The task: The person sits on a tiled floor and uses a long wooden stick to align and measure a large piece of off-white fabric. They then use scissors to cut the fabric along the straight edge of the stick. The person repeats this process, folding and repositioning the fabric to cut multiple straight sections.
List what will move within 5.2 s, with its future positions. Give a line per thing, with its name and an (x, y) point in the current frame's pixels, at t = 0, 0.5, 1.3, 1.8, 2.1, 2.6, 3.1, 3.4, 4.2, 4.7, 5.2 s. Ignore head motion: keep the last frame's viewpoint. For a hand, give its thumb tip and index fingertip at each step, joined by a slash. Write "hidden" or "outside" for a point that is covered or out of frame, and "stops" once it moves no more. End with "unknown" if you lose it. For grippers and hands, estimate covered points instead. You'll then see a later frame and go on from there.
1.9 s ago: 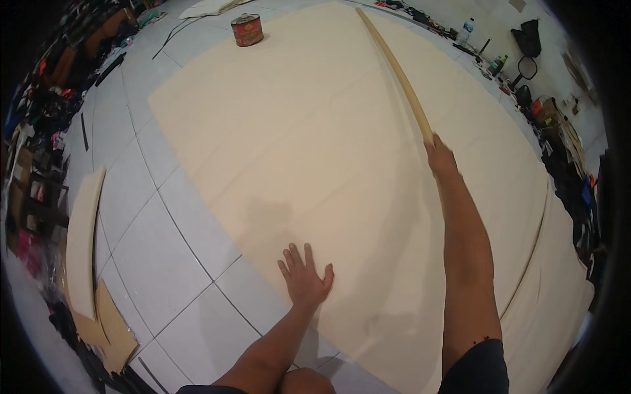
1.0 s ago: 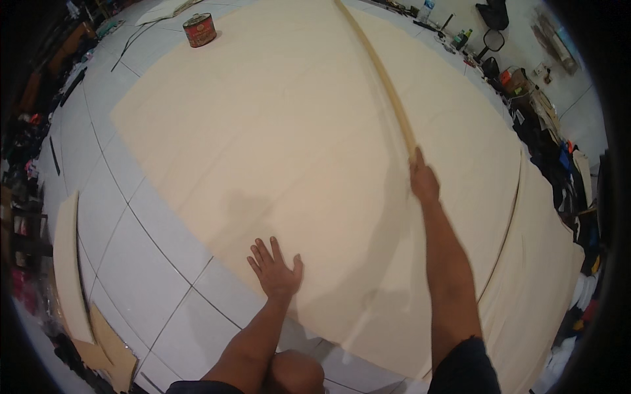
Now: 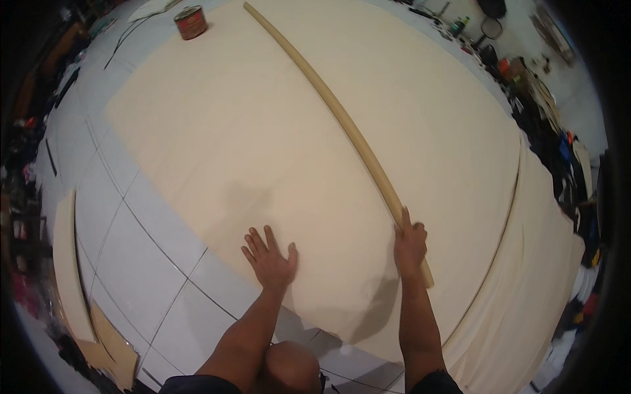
long wooden stick: (350, 128) (473, 222) (447, 262) (243, 352) (168, 297) (187, 323) stops
large off-white fabric: (330, 158) (330, 158) (330, 158) (330, 158) (330, 158) (330, 158) (330, 158) (330, 158) (401, 305) (400, 306) (396, 298)
right hand: (399, 229)/(406, 210) (429, 328)/(445, 321) (395, 333)/(411, 322) (283, 362)/(282, 342) (405, 339)/(407, 325) (405, 361)/(418, 348) (390, 359)/(404, 347) (399, 363)/(412, 353) outside outside outside

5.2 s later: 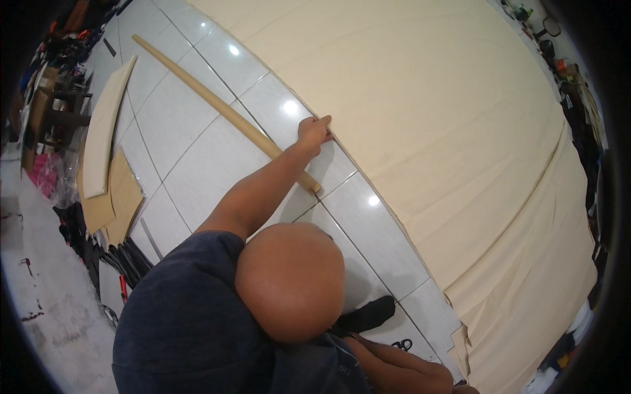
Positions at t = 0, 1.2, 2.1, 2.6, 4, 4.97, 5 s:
black scissors: (403, 346) (403, 346) (393, 355) (383, 362) (408, 289) (417, 279) (419, 278)
large off-white fabric: (444, 148) (532, 240) (532, 240) (532, 240) (495, 251) (497, 241) (498, 240)
left hand: (329, 117)/(329, 122) (221, 162)/(223, 141) (417, 221)/(431, 196) (415, 266)/(434, 250) (423, 267)/(429, 265) (423, 268)/(425, 268) (423, 268)/(424, 268)
right hand: (372, 353)/(351, 351) (523, 345)/(528, 329) (396, 343)/(388, 349) (371, 354)/(369, 359) (392, 299)/(383, 301) (399, 289)/(389, 295) (402, 287)/(392, 293)

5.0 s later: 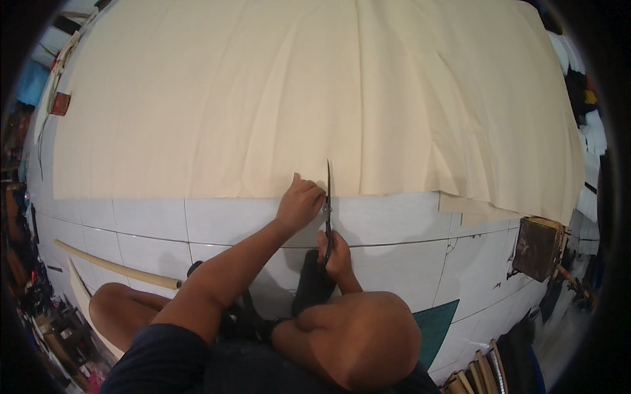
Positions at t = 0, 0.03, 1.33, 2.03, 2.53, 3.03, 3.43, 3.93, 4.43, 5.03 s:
black scissors: (328, 210) (328, 207) (327, 164) (326, 144) (324, 128) (327, 120) (327, 112) (326, 106) (327, 104) (326, 78)
large off-white fabric: (320, 103) (321, 101) (322, 86) (326, 73) (327, 73) (325, 65) (328, 60) (315, 56) (310, 73) (315, 77)
left hand: (322, 197)/(322, 195) (321, 197)/(321, 195) (311, 223)/(313, 201) (308, 228)/(313, 200) (305, 228)/(313, 196) (306, 229)/(315, 195) (318, 229)/(322, 190) stops
right hand: (320, 235)/(323, 246) (320, 231)/(323, 242) (316, 183)/(324, 200) (316, 156)/(323, 178) (315, 139)/(320, 163) (315, 127)/(322, 150) (315, 121)/(322, 143) (316, 112)/(319, 133) (315, 108)/(320, 129) (315, 79)/(320, 100)

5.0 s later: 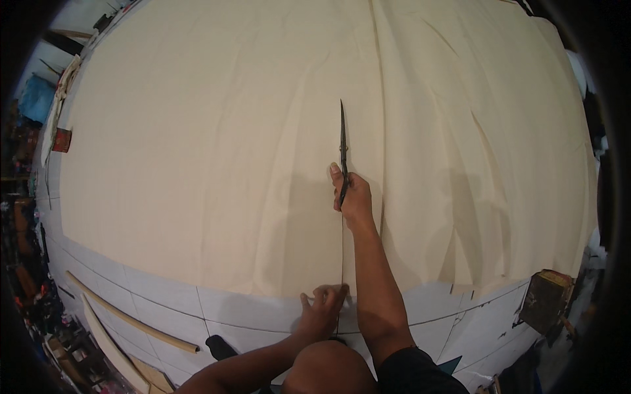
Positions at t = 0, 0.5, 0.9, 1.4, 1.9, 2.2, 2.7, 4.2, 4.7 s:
black scissors: (344, 150) (343, 118) (343, 92) (340, 73) (340, 77) (342, 79) (343, 79) (337, 37) (333, 18)
large off-white fabric: (330, 148) (329, 143) (327, 140) (327, 143) (333, 121) stops
left hand: (333, 312)/(344, 286) (333, 312)/(343, 286) (332, 314)/(343, 286) (334, 316)/(343, 288) (339, 140)/(311, 105) (346, 146)/(317, 110) (344, 164)/(319, 129) (343, 177)/(319, 139) (342, 176)/(317, 141)
right hand: (332, 164)/(337, 186) (330, 127)/(337, 150) (330, 95)/(336, 121) (329, 74)/(335, 101) (329, 84)/(334, 105) (332, 92)/(340, 111) (334, 91)/(338, 108) (328, 44)/(335, 60) (324, 23)/(331, 39)

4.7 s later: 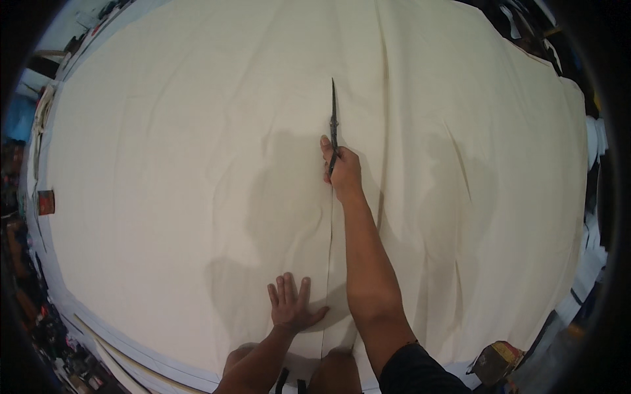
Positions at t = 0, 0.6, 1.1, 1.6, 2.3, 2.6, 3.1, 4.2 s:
black scissors: (334, 124) (339, 103) (341, 97) (339, 82) (337, 60) (337, 35) (334, 19) outside
left hand: (325, 310)/(304, 279) (324, 308)/(305, 279) (323, 103)/(300, 79) (320, 118)/(298, 93) (321, 122)/(297, 97) (323, 121)/(300, 96) (322, 125)/(299, 99) (324, 136)/(300, 111)
right hand: (321, 137)/(327, 159) (321, 111)/(329, 136) (329, 112)/(333, 134) (329, 103)/(332, 126) (327, 78)/(330, 102) (325, 51)/(330, 73) (324, 28)/(330, 49) (321, 6)/(328, 23)

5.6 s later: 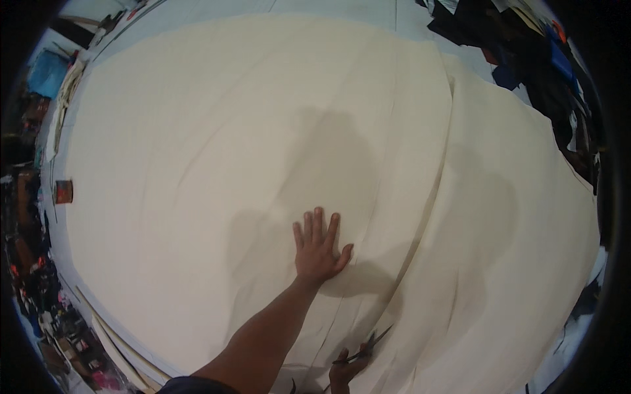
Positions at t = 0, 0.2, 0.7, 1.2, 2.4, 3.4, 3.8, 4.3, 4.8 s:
black scissors: (366, 350) (352, 344) (356, 342) outside outside hidden hidden hidden hidden
large off-white fabric: (340, 192) (340, 192) (340, 192) (340, 192) (403, 380) hidden hidden hidden hidden
left hand: (346, 247)/(332, 215) (351, 238)/(338, 208) (274, 277)/(267, 254) (180, 365)/(178, 361) outside unknown
right hand: (345, 346)/(365, 340) (345, 344)/(359, 342) (348, 333)/(369, 333) outside (305, 393)/(311, 390) unknown

